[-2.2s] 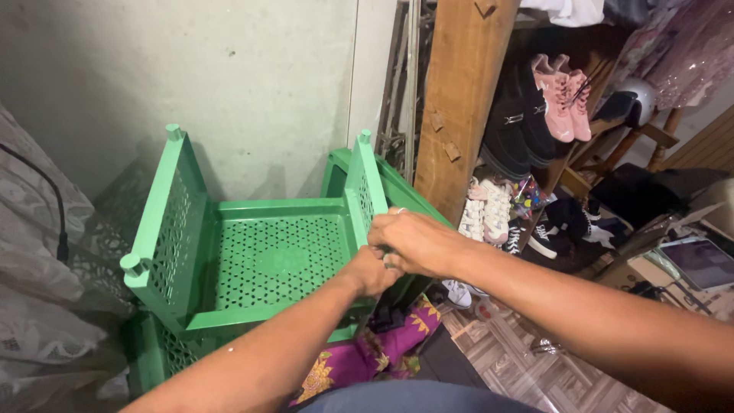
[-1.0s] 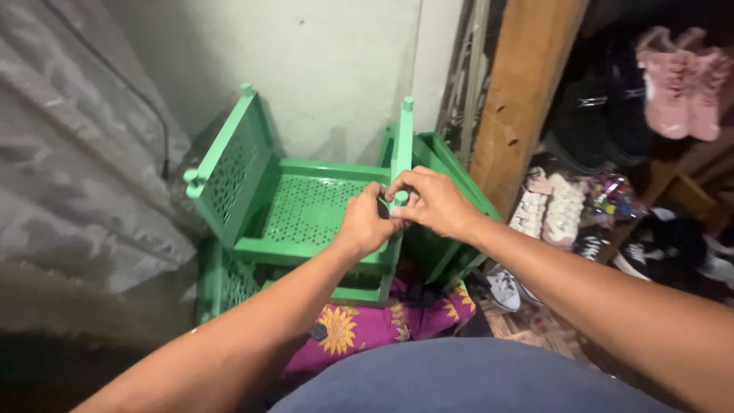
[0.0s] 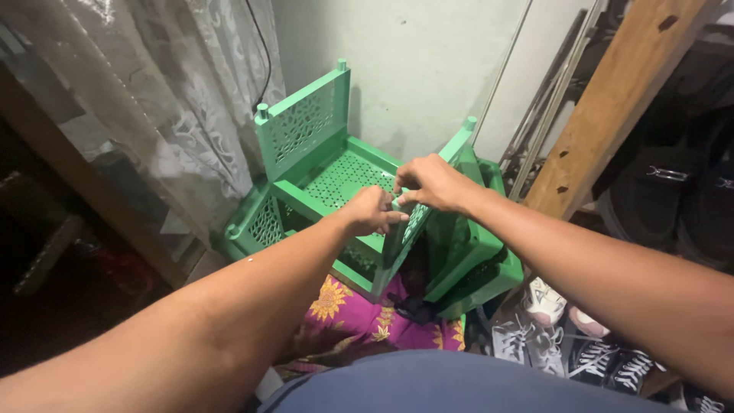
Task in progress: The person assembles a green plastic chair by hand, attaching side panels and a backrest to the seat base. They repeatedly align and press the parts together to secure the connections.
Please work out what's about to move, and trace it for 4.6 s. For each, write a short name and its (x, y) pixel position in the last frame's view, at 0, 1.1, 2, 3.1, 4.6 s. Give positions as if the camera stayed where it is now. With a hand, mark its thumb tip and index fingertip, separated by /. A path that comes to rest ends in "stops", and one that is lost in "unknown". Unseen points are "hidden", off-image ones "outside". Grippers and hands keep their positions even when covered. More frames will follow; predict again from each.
green perforated plastic side panel: (425, 195) (432, 185) (437, 190) (428, 179) (439, 187)
left hand: (409, 217)/(391, 219) (409, 214)/(401, 216) (413, 222)/(397, 221) (415, 225)/(404, 225) (397, 185)/(392, 181)
right hand: (400, 203)/(401, 189) (403, 204)/(400, 186) (401, 183)/(413, 200) (400, 196)/(416, 195) (413, 187)/(408, 162)

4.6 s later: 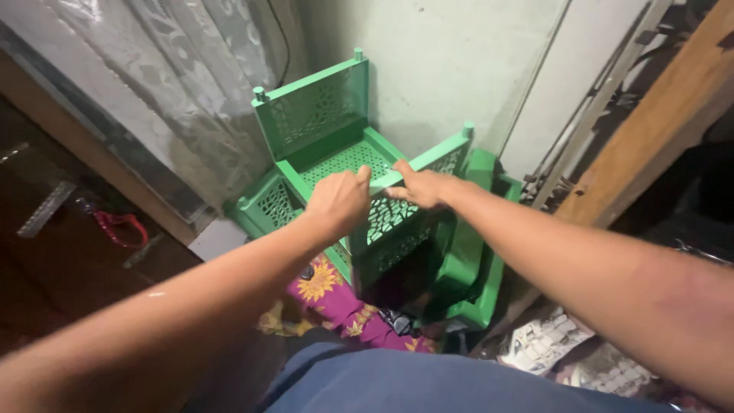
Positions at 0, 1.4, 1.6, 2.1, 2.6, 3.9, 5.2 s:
green perforated plastic side panel: (411, 200) (404, 204) (401, 204) (401, 203) (402, 201) (390, 173) (387, 182)
left hand: (358, 189)/(356, 183) (358, 189)/(350, 185) (355, 184)/(337, 205) (356, 188)/(339, 199) (371, 187)/(344, 197) (375, 231)/(378, 223) (374, 236)/(379, 229)
right hand: (384, 194)/(395, 166) (382, 196)/(392, 170) (380, 198)/(391, 170) (385, 197)/(395, 172) (385, 200)/(395, 176) (343, 180)/(363, 177) (348, 183)/(366, 182)

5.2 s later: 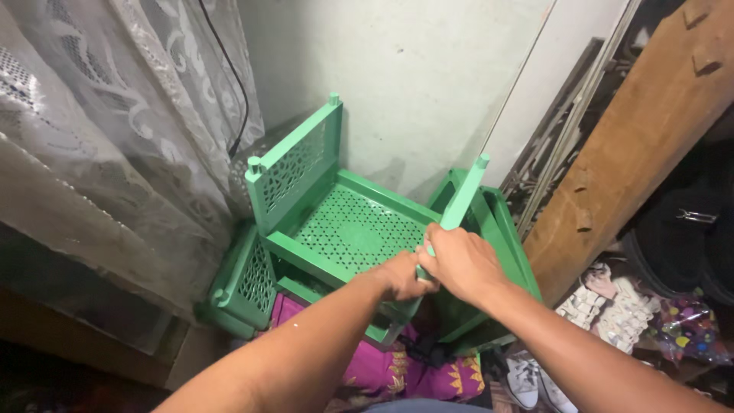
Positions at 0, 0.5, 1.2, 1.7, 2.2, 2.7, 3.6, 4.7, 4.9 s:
left hand: (436, 291)/(430, 281) (440, 290)/(442, 279) (440, 289)/(433, 276) (440, 289)/(437, 275) (438, 290)/(435, 276) (442, 299)/(440, 270) (444, 289)/(436, 273) (447, 294)/(441, 275) (446, 293)/(446, 284)

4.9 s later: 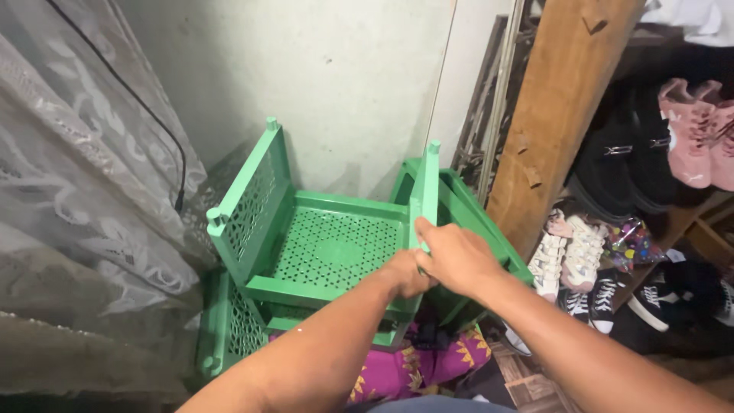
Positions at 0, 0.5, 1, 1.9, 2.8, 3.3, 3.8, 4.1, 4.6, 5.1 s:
left hand: (442, 282)/(438, 272) (439, 280)/(433, 266) (434, 285)/(425, 274) (435, 281)/(425, 267) (434, 281)/(436, 273) (437, 278)/(432, 266) (439, 278)/(432, 265) (437, 279)/(420, 260) (440, 280)/(441, 268) (441, 279)/(428, 264)

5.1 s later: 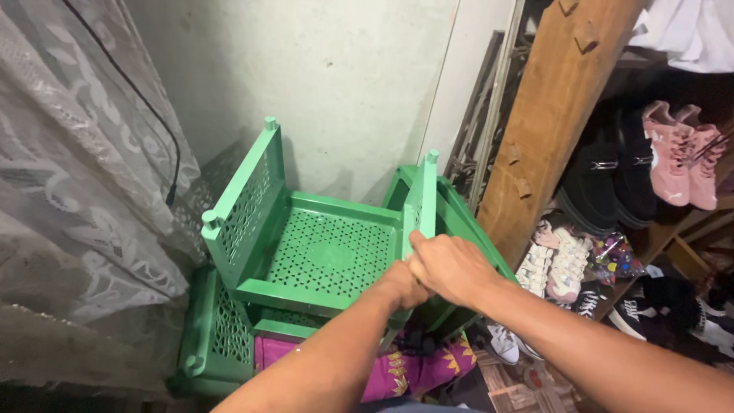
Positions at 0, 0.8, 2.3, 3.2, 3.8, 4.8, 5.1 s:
green perforated plastic side panel: (420, 227) (420, 227) (449, 235) (444, 234) (450, 236) (440, 232) (439, 231)
left hand: (433, 289)/(421, 273) (427, 287)/(421, 274) (413, 276)/(396, 283) (409, 278)/(387, 279) (411, 285)/(394, 288) (407, 286)/(391, 288) (407, 282)/(387, 284)

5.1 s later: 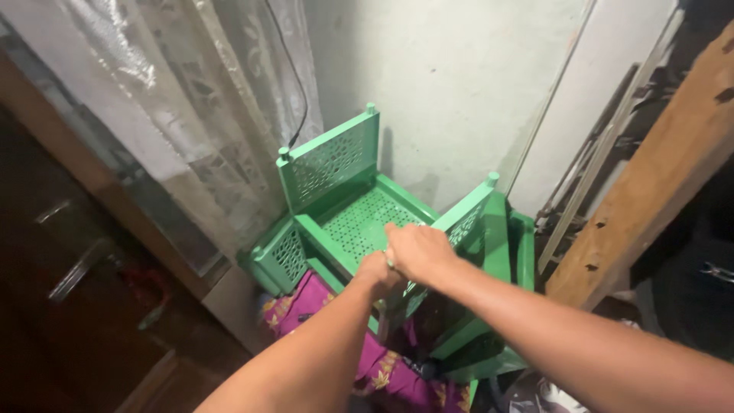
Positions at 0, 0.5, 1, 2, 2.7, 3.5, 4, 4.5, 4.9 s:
green perforated plastic side panel: (442, 244) (440, 245) (443, 242) (432, 241) (433, 230) (429, 238) stops
left hand: (403, 279)/(390, 274) (403, 280)/(393, 273) (404, 282)/(390, 273) (406, 286)/(392, 274) (411, 295)/(412, 283) stops
right hand: (392, 252)/(398, 240) (396, 241)/(402, 231) (392, 261)/(401, 241) (391, 247)/(401, 236) (405, 240)/(417, 244) (401, 246)/(414, 246) (390, 255)/(405, 246) (395, 252)/(412, 252) (391, 253)/(405, 245)

